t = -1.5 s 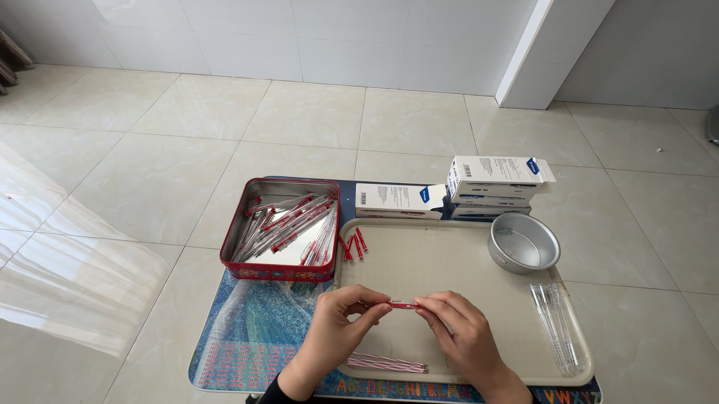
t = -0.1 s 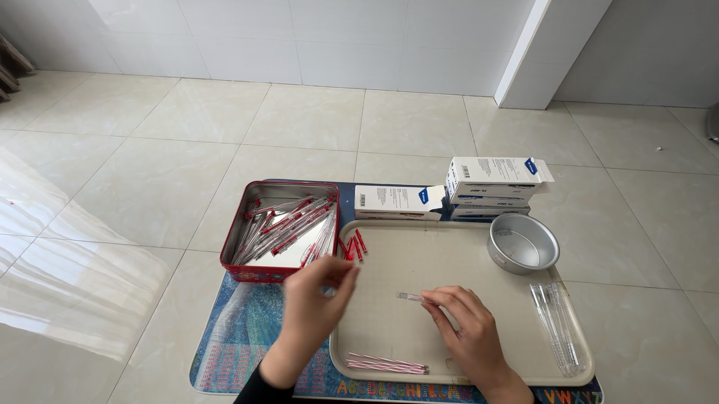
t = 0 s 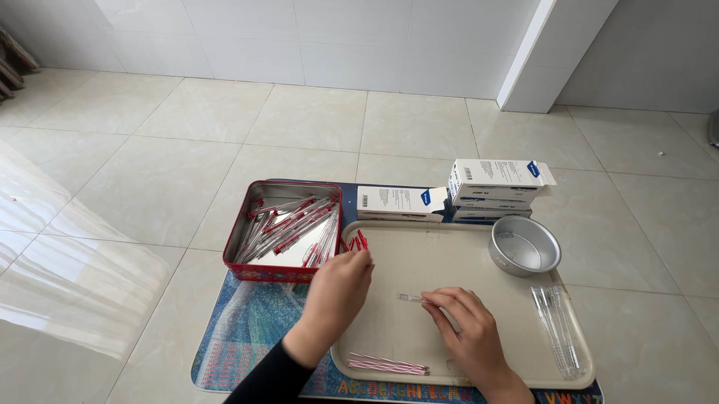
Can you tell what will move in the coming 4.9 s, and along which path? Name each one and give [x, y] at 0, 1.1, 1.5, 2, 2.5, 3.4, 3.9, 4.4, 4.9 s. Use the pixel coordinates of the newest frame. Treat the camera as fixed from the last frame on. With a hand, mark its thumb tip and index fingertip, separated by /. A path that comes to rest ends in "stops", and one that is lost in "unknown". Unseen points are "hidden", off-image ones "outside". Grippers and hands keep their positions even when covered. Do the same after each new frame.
clear pen barrel: [429, 301] [468, 302] [459, 340] [541, 263] [531, 298] [522, 325] stops
red pen cap: [355, 260] [367, 243] stops
thin red ink refill: hidden [402, 316] [407, 327] [382, 312] [382, 330] [384, 356] hidden hidden hidden
clear pen barrel: hidden hidden hidden hidden hidden hidden hidden [283, 217] [413, 296]
left hand: [367, 267]/[364, 273] [375, 328]/[381, 329] [381, 330]/[387, 332] [352, 322]/[352, 324] [358, 334]/[355, 336] [387, 363]/[385, 354] [291, 241]/[288, 237] [270, 234]/[277, 240] [402, 300]/[400, 299]
right hand: [426, 308]/[423, 296] [477, 305]/[466, 299] [434, 329]/[429, 316] [520, 253]/[522, 254] [530, 313]/[531, 288] [458, 320]/[464, 320] [426, 306]/[430, 305] [425, 306]/[424, 308] [413, 309]/[411, 296]

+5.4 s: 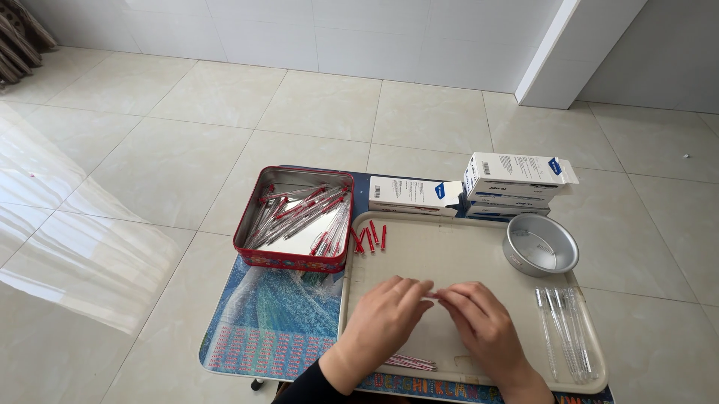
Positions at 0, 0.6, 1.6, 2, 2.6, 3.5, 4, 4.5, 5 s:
left hand: [430, 302]/[428, 287] [411, 306]/[412, 299] [414, 306]/[414, 300] [410, 300]/[406, 307] [405, 297]/[397, 304] [404, 301]/[403, 294] [402, 302]/[403, 294] [411, 310]/[410, 298] [406, 307]/[403, 311]
right hand: [443, 303]/[439, 291] [440, 307]/[436, 295] [440, 312]/[435, 297] [438, 311]/[438, 299] [438, 307]/[436, 298] [439, 307]/[436, 296] [437, 308]/[434, 298] stops

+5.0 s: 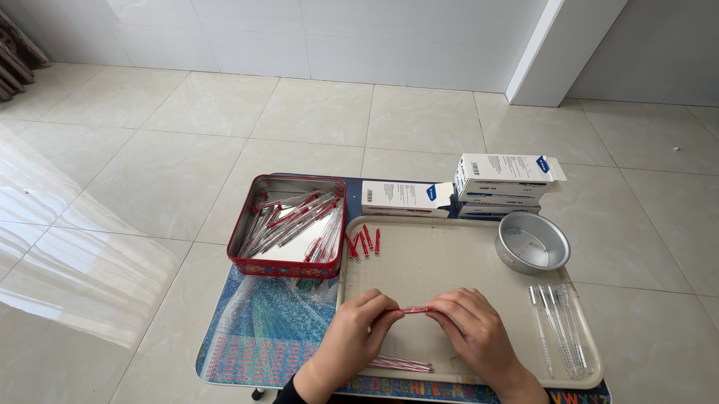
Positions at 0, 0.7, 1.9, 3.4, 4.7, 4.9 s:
clear pen barrel: [434, 310] [445, 299] [485, 317] [479, 321] [484, 307] [485, 307]
red pen cap: [413, 310] [416, 307] [444, 326] [441, 334] [379, 245] [379, 245]
left hand: [399, 311]/[396, 315] [400, 313]/[397, 326] [425, 337]/[426, 333] [429, 347]/[419, 340] [423, 293]/[422, 290] [424, 339]/[437, 332]
right hand: [428, 314]/[424, 306] [459, 315]/[492, 284] [469, 322]/[452, 317] [464, 327]/[448, 326] [475, 308]/[463, 309] [461, 315]/[451, 318]

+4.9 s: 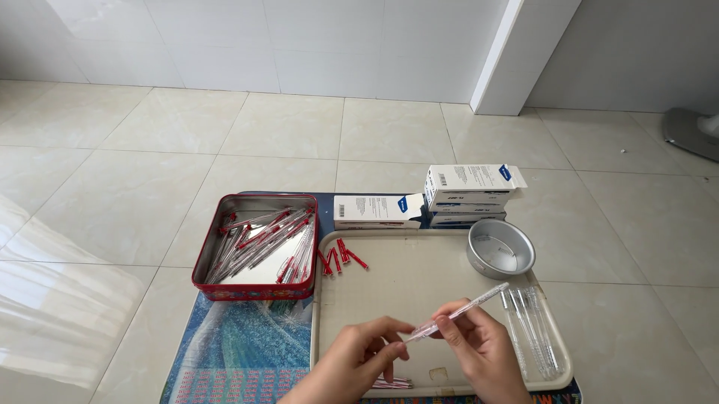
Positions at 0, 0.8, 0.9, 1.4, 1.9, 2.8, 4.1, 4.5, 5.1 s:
clear pen barrel: [461, 310] [512, 328] [511, 329] hidden hidden hidden hidden hidden hidden
clear pen barrel: hidden hidden hidden hidden [287, 226] [416, 301] [423, 308] [415, 301] [419, 295]
red pen cap: hidden hidden hidden hidden hidden [396, 295] [396, 303] [389, 301] [341, 255]
left hand: [404, 346]/[417, 338] [340, 351]/[351, 347] [340, 354]/[353, 349] [274, 274]/[281, 265] [274, 244]/[283, 243] [386, 302]/[386, 294] [387, 308]/[388, 299] [378, 299]/[377, 306] [346, 263]/[337, 269]
right hand: [439, 319]/[429, 323] [502, 341]/[508, 331] [501, 339]/[511, 336] [494, 317]/[512, 328] [456, 324]/[467, 324] [409, 309]/[396, 284] [405, 312]/[398, 306] [401, 308]/[400, 299] [409, 302]/[407, 294]

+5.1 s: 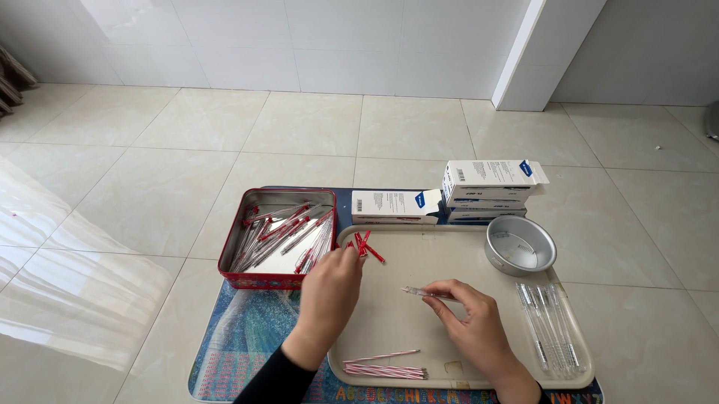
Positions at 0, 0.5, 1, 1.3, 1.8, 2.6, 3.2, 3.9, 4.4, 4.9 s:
clear pen barrel: [436, 295] [434, 307] [473, 300] [515, 307] [541, 320] hidden hidden hidden hidden hidden
thin red ink refill: hidden hidden [400, 316] [400, 329] [394, 350] hidden hidden hidden hidden hidden
clear pen barrel: hidden hidden hidden hidden hidden [308, 220] [432, 290] [440, 310] [442, 315] [435, 306]
red pen cap: hidden hidden hidden hidden hidden hidden [437, 264] [410, 304] [414, 307] [401, 299]
left hand: [362, 261]/[353, 266] [405, 329]/[407, 310] [387, 325]/[392, 323] [385, 331]/[389, 332] [397, 349]/[396, 348] [292, 237]/[301, 238] [437, 333]/[420, 318] [394, 307]/[401, 293] [398, 308]/[405, 296] [389, 296]/[390, 303]
right hand: [425, 302]/[424, 294] [441, 304]/[424, 306] [473, 304]/[466, 302] [504, 313]/[505, 302] [542, 306]/[554, 319] [469, 301]/[474, 303] [433, 291]/[423, 272] [431, 317]/[416, 303] stops

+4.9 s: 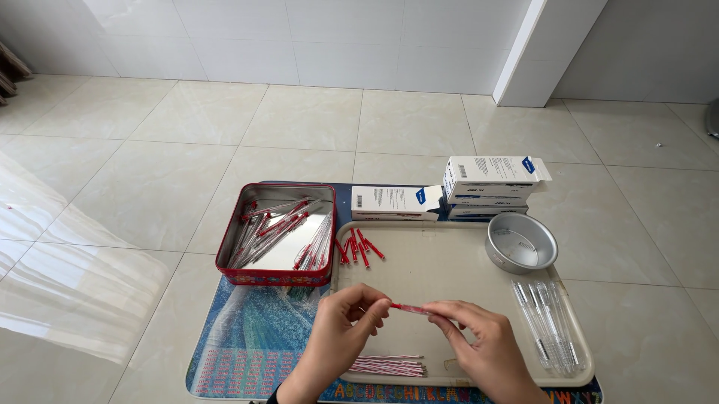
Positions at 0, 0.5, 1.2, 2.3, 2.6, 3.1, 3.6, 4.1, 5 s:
clear pen barrel: [436, 314] [442, 310] [443, 307] [520, 280] [543, 274] [532, 316] hidden hidden hidden
red pen cap: [400, 306] [348, 258] stops
thin red ink refill: hidden hidden [408, 317] [394, 312] [388, 321] [389, 346] hidden hidden hidden
clear pen with red cap: hidden hidden hidden hidden hidden hidden [298, 220] [307, 204] [477, 332]
left hand: [388, 303]/[389, 310] [358, 264]/[357, 269] [402, 327]/[410, 316] [364, 319]/[369, 315] [363, 324]/[367, 320] [354, 346]/[367, 349] [308, 245]/[305, 240] [290, 228]/[285, 235] [279, 241]/[275, 247]
right hand: [429, 325]/[419, 307] [441, 315]/[431, 308] [454, 312]/[426, 310] [492, 272]/[495, 269] [547, 278]/[542, 261] [528, 294]/[539, 304] [486, 284]/[490, 280] [441, 286]/[443, 284] [498, 338]/[479, 324]

